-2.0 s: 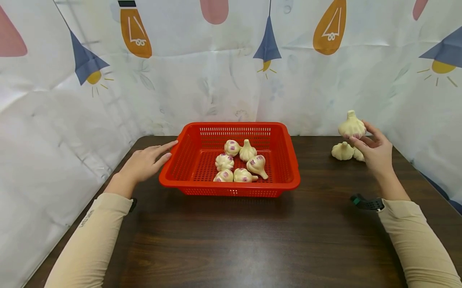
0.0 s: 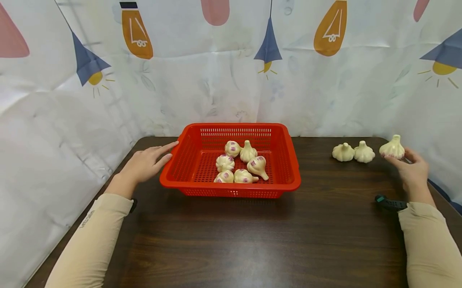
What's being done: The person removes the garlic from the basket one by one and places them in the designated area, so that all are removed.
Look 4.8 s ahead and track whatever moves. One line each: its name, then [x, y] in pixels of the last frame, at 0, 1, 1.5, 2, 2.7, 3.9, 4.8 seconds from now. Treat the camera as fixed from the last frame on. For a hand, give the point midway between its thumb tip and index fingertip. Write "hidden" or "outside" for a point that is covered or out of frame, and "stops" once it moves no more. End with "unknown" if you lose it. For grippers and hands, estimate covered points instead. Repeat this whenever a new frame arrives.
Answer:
right hand: [390, 150] [389, 155] [391, 155] [398, 152] [393, 134] [304, 138] [263, 156]

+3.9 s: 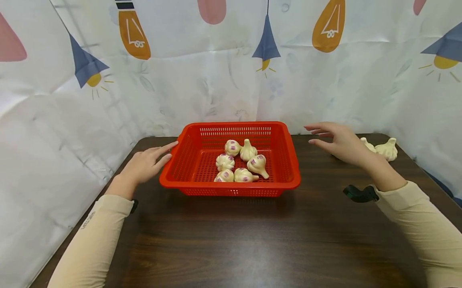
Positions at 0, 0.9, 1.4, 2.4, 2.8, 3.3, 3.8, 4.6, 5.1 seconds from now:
white garlic bulb: [257, 165] [257, 165] [257, 165] [258, 166] [257, 165] [259, 163] [261, 159] [273, 152] [290, 144]
right hand: [303, 136] [263, 155] [253, 162] [248, 166] [249, 165] [250, 164] [255, 159] [268, 153] [287, 146]

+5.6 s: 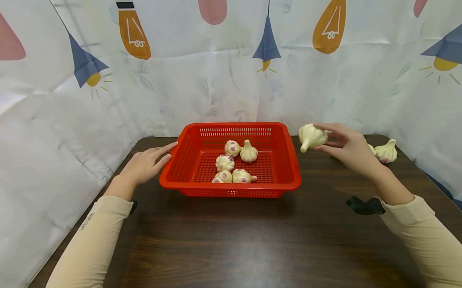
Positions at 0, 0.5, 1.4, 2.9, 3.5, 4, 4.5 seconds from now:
white garlic bulb: [312, 136] [325, 145] [341, 160] [350, 166] stops
right hand: [311, 138] [323, 145] [340, 158] [350, 163] [355, 165] stops

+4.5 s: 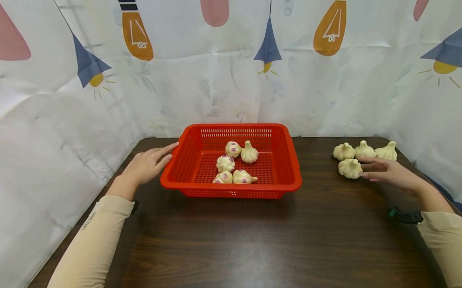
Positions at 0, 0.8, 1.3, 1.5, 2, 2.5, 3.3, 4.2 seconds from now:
right hand: [357, 168] [366, 154] [348, 141] [335, 136] [308, 123] [280, 111] [247, 118] [243, 148]

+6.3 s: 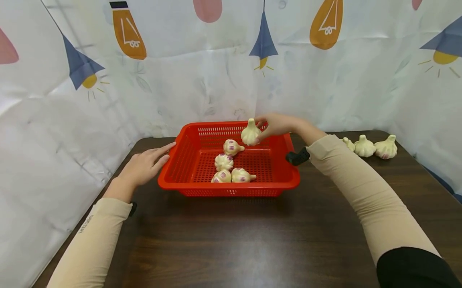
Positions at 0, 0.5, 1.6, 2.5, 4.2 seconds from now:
white garlic bulb: [251, 134] [255, 133] [282, 138] [314, 140] [381, 149]
right hand: [245, 135] [251, 132] [278, 139] [311, 140] [378, 147]

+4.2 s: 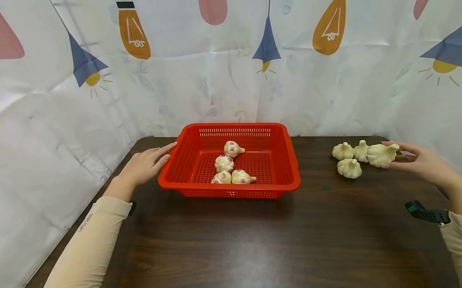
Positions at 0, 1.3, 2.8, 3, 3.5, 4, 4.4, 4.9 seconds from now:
white garlic bulb: [381, 154] [377, 171] [371, 170] stops
right hand: [377, 152] [381, 169] [375, 169] [374, 170] [376, 171] [388, 162] [381, 152] [348, 148]

